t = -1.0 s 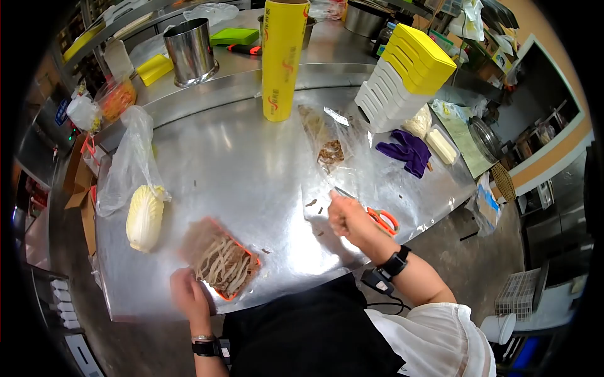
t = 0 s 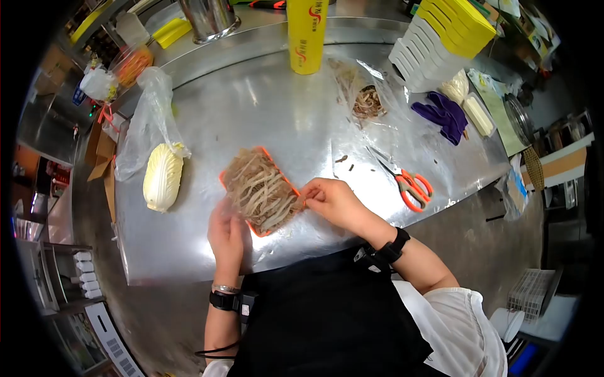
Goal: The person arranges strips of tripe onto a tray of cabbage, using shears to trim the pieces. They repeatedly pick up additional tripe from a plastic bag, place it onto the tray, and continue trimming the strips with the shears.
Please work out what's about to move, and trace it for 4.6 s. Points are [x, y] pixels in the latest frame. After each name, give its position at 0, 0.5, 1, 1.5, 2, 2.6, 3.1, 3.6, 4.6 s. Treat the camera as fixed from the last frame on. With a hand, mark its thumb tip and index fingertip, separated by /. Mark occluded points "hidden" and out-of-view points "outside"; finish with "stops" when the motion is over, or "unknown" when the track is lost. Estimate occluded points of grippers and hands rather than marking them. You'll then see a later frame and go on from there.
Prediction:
orange tray of tripe strips: [261, 191] [259, 191] [261, 192] [263, 191] [261, 191] [261, 191] [262, 190] [261, 195] [270, 154]
left hand: [234, 216]/[225, 197] [236, 220]/[228, 205] [233, 220]/[226, 206] [232, 220]/[226, 206] [233, 221]/[228, 208] [234, 222]/[228, 208] [214, 210]/[209, 196] [225, 209]/[219, 195] [266, 197]/[232, 167]
right hand: [307, 203]/[302, 192] [300, 197]/[299, 194] [306, 203]/[305, 198] [308, 216]/[308, 199] [299, 204]/[302, 199] [293, 192]/[290, 186] [294, 168]/[286, 165] [265, 153]/[258, 153] [432, 152]/[434, 135]

